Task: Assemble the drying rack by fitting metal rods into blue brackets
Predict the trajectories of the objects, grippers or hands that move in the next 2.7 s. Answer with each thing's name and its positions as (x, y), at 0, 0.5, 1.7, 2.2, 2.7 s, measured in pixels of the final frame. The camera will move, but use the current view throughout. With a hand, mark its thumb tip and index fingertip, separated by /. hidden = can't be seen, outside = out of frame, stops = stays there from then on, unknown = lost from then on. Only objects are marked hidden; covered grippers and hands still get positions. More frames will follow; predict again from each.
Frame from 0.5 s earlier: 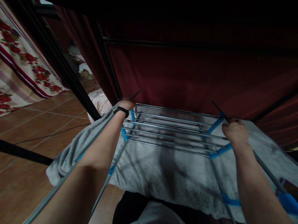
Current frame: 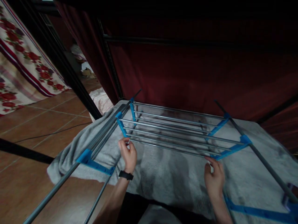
right hand: (211, 165)/(207, 158) (211, 162)/(215, 158) (197, 166)/(203, 159) (194, 172)/(192, 171) (195, 175)/(191, 169)

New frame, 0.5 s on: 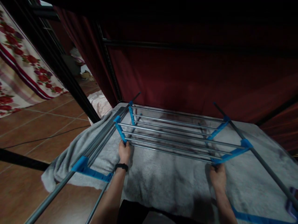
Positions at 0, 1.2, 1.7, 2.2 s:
right hand: (212, 167)/(216, 162) (198, 171)/(204, 163) (195, 178)/(193, 176) (196, 180)/(191, 174)

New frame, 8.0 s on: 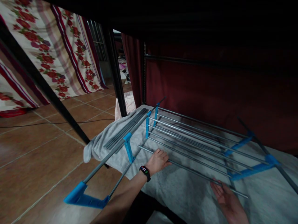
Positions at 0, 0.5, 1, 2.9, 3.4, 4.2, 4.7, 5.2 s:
metal drying rack with blue brackets: (187, 142) (187, 142) (187, 142) (187, 137) stops
gray metal rod: (184, 167) (183, 172) (176, 171) (178, 173) (178, 170) (178, 166) (177, 165) (180, 164)
left hand: (172, 165)/(166, 161) (170, 167)/(169, 168) (167, 168)/(169, 167) (149, 132)/(147, 129) (166, 155)/(169, 152) (159, 165)/(167, 164) (169, 161)/(171, 157) (171, 155)/(174, 153)
right hand: (220, 183)/(219, 183) (218, 190)/(218, 190) (217, 189)/(214, 190) unknown

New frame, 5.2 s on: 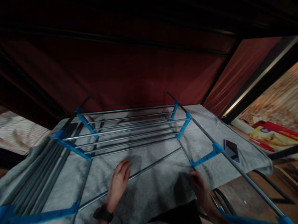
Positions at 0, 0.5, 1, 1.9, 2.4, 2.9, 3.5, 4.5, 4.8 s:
metal drying rack with blue brackets: (139, 135) (139, 135) (137, 134) (136, 130) stops
left hand: (129, 168)/(132, 162) (98, 199)/(97, 196) (69, 222)/(52, 223) (73, 191)/(72, 190) (74, 191)/(72, 190) unknown
right hand: (191, 178)/(191, 175) (205, 164)/(208, 162) (199, 155)/(200, 157) (195, 151)/(195, 152) (193, 156)/(193, 154) (194, 161)/(197, 160) (170, 168)/(167, 160) (170, 169)/(168, 164) (170, 171)/(169, 166)

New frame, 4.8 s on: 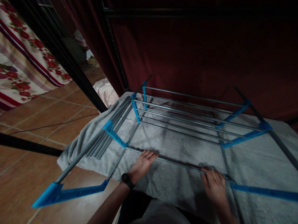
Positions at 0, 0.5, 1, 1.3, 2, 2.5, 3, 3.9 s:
gray metal rod: (176, 162) (174, 159) (174, 162) (173, 161) (170, 160) (168, 159) stops
left hand: (150, 161)/(159, 156) (149, 158)/(158, 154) (162, 164)/(171, 160) (164, 165)/(177, 164) stops
right hand: (203, 177)/(201, 171) (203, 172)/(199, 167) (203, 174)/(198, 169) (201, 175)/(196, 170) (209, 181)/(205, 174) (233, 190)/(233, 186) (234, 191)/(232, 186) (230, 186)/(232, 184)

